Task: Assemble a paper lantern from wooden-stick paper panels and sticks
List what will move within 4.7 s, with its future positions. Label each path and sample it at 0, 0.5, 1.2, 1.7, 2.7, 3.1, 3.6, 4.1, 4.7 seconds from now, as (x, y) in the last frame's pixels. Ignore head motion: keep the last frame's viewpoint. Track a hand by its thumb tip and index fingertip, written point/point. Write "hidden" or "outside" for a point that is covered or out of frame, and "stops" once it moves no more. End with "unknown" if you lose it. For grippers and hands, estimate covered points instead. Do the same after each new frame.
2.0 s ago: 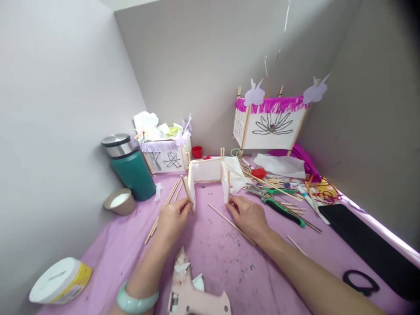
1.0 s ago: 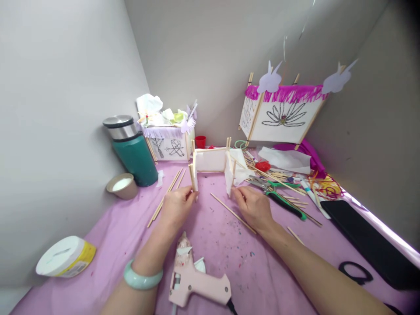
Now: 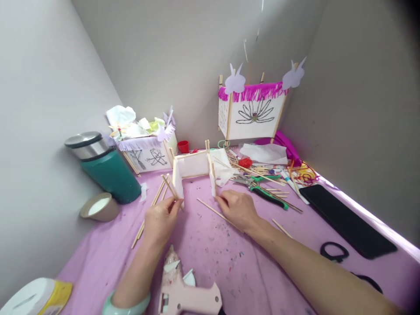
white pen with teal band: (296, 190) (296, 190) (296, 190) (296, 190) (296, 190) (296, 190) (296, 190) (296, 190) (263, 198)
left hand: (180, 201)/(180, 205) (180, 201)/(181, 206) (179, 201)/(181, 203) (178, 199)/(180, 204) (177, 198)/(178, 199) (176, 196)/(177, 201) (176, 197)/(177, 198) (177, 197)/(174, 197) (175, 198)/(173, 194)
right hand: (218, 197)/(222, 204) (212, 213)/(218, 210) (213, 211)/(217, 211) (214, 211)/(218, 211) (214, 210)/(217, 210) (214, 210)/(217, 210) (214, 211)/(217, 209) (212, 208)/(217, 208) (284, 173)/(288, 170)

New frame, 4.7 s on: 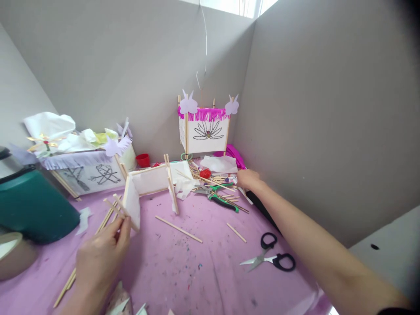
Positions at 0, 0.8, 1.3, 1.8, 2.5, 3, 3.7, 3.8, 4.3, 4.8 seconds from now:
short wooden stick: (121, 214) (150, 226) (160, 272) (137, 241) (110, 206) (104, 220) (117, 220) (117, 219) (118, 216) (123, 213)
white pen with teal band: (213, 207) (152, 236) (162, 266) (201, 227) (158, 200) (159, 229) (161, 237) (161, 238) (160, 245) (151, 244)
small white pen cap: hidden (143, 236) (142, 273) hidden hidden hidden (48, 265) stops
left hand: (127, 221)/(125, 218) (139, 237)/(146, 232) (142, 277)/(135, 287) unknown
right hand: (235, 181)/(238, 178) (148, 245)/(151, 241) (157, 281)/(157, 289) (198, 226)/(212, 233) (153, 207)/(162, 219) (152, 223)/(160, 231) (152, 237)/(151, 226) (152, 235)/(150, 228) (150, 239)/(149, 244) (158, 238)/(149, 230)

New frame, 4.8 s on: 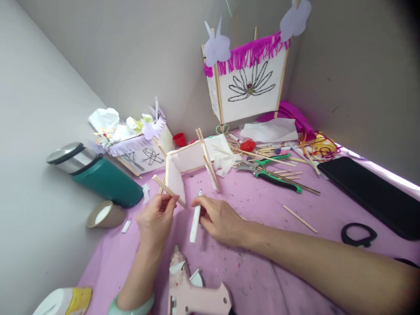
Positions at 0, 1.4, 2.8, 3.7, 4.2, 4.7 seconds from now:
white pen with teal band: (196, 219) (193, 174) (192, 177) (191, 179) (203, 190) (201, 191)
right hand: (202, 215)/(192, 207) (181, 172)/(179, 181) (180, 175)/(179, 182) (180, 177)/(179, 185) (195, 192)/(193, 204) (193, 196)/(191, 205)

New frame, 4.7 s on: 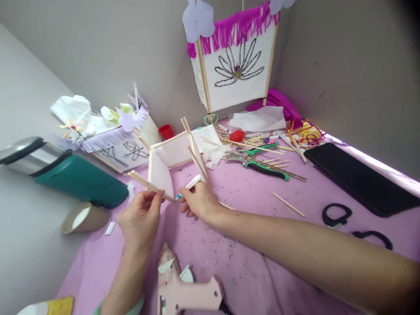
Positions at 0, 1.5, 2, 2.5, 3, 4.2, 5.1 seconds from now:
short wooden stick: (151, 186) (150, 187) (145, 189) (131, 197) (110, 204) (178, 208) (181, 202)
short wooden stick: (226, 207) (226, 207) (226, 207) (226, 207) (226, 207) (190, 200) (186, 200)
white pen with teal band: (189, 186) (188, 187) (190, 188) (182, 205) (250, 190) (258, 189) (258, 189)
left hand: (161, 192)/(157, 195) (161, 193)/(157, 195) (159, 193)/(155, 197) (143, 197)/(140, 201) (124, 205)/(122, 208) (185, 212)/(181, 215) (184, 211)/(191, 211)
right hand: (181, 191)/(180, 200) (181, 192)/(179, 200) (182, 191)/(181, 202) (175, 204)/(170, 202) (266, 191)/(240, 185) (193, 213)/(195, 218) (190, 217)/(187, 224)

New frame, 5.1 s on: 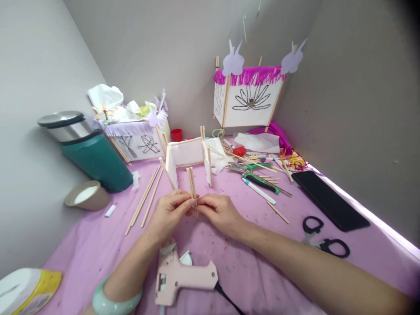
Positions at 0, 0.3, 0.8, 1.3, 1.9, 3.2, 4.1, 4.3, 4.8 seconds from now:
white pen with teal band: (259, 191) (259, 191) (259, 191) (251, 193) (236, 198) (221, 214) (228, 221) (226, 223) (221, 239)
left hand: (195, 200)/(199, 202) (195, 200)/(198, 203) (194, 195)/(197, 200) (200, 192)/(201, 194) (197, 192)/(201, 194) (197, 193)/(203, 193) (197, 192)/(200, 192) (195, 192)/(199, 192) (198, 196)/(201, 196)
right hand: (198, 207)/(194, 213) (197, 207)/(192, 214) (196, 208)/(191, 214) (243, 182)/(242, 185) (238, 193)/(227, 191) (213, 211)/(205, 201) (218, 215)/(209, 211) (217, 221)/(210, 220) (216, 239)/(205, 238)

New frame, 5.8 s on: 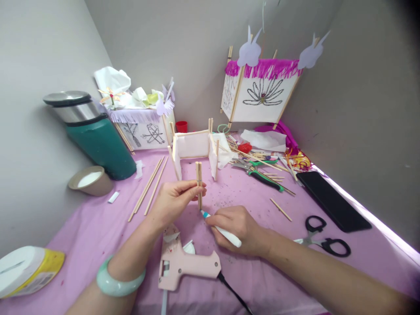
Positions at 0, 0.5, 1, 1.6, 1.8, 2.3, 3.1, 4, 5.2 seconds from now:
short wooden stick: (198, 186) (198, 186) (199, 187) (195, 182) (184, 176) (176, 172) (172, 170) stops
short wooden stick: (200, 186) (200, 186) (201, 187) (210, 178) (226, 165) (222, 162) (217, 163) (217, 163) (215, 160)
white pen with teal band: (221, 229) (226, 228) (234, 214) (240, 202) (240, 202) (240, 202) hidden hidden hidden
left hand: (204, 188)/(207, 187) (203, 188)/(206, 187) (204, 189)/(207, 186) (197, 188)/(200, 186) (187, 181)/(188, 179) (180, 178)/(179, 176) (175, 176)/(175, 174) (175, 175)/(177, 176) (175, 175)/(177, 178)
right hand: (217, 226)/(208, 227) (220, 222)/(213, 223) (237, 193)/(226, 185) (209, 187)/(207, 192) (223, 173)/(220, 175) (221, 170)/(218, 172) (218, 171)/(215, 174) stops

